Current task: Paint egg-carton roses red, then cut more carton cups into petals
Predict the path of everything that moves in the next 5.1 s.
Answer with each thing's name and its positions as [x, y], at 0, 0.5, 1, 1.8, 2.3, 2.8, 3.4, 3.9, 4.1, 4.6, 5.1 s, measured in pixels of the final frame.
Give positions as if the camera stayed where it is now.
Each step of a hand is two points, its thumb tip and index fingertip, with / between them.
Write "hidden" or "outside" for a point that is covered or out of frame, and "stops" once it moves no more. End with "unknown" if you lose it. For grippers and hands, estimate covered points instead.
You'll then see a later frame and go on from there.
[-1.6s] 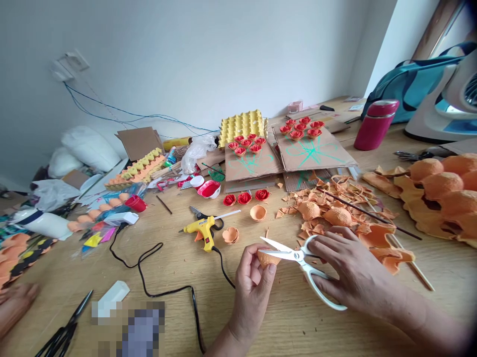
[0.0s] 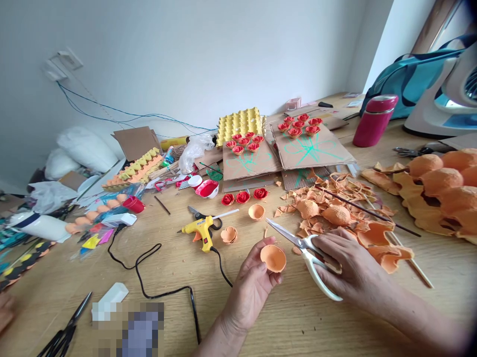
white-handled scissors: [303, 245] [304, 244] [304, 242] [310, 239] [323, 234] [305, 242] [330, 246] [336, 242] [335, 242] [333, 233] [318, 245]
orange egg-carton cup: [273, 259] [277, 264] [293, 280] [300, 285] [248, 247] [258, 253] [296, 263] [297, 259] [297, 258] [295, 254] [290, 251]
left hand: [268, 262]/[272, 241] [277, 276]/[276, 249] [299, 297]/[296, 270] [300, 296]/[300, 273] [255, 256]/[245, 239] [264, 260]/[256, 243] [301, 280]/[285, 240] [300, 271]/[301, 245] [304, 270]/[297, 244] [301, 263]/[288, 240] [297, 260]/[287, 240]
right hand: [308, 260]/[317, 267] [311, 259]/[321, 267] [311, 257]/[325, 267] [312, 252]/[331, 267] [318, 248]/[333, 262] [310, 258]/[322, 270] [309, 271]/[310, 256] [313, 269]/[313, 249] [310, 270]/[316, 253] [314, 255]/[313, 244] [313, 263]/[327, 274]

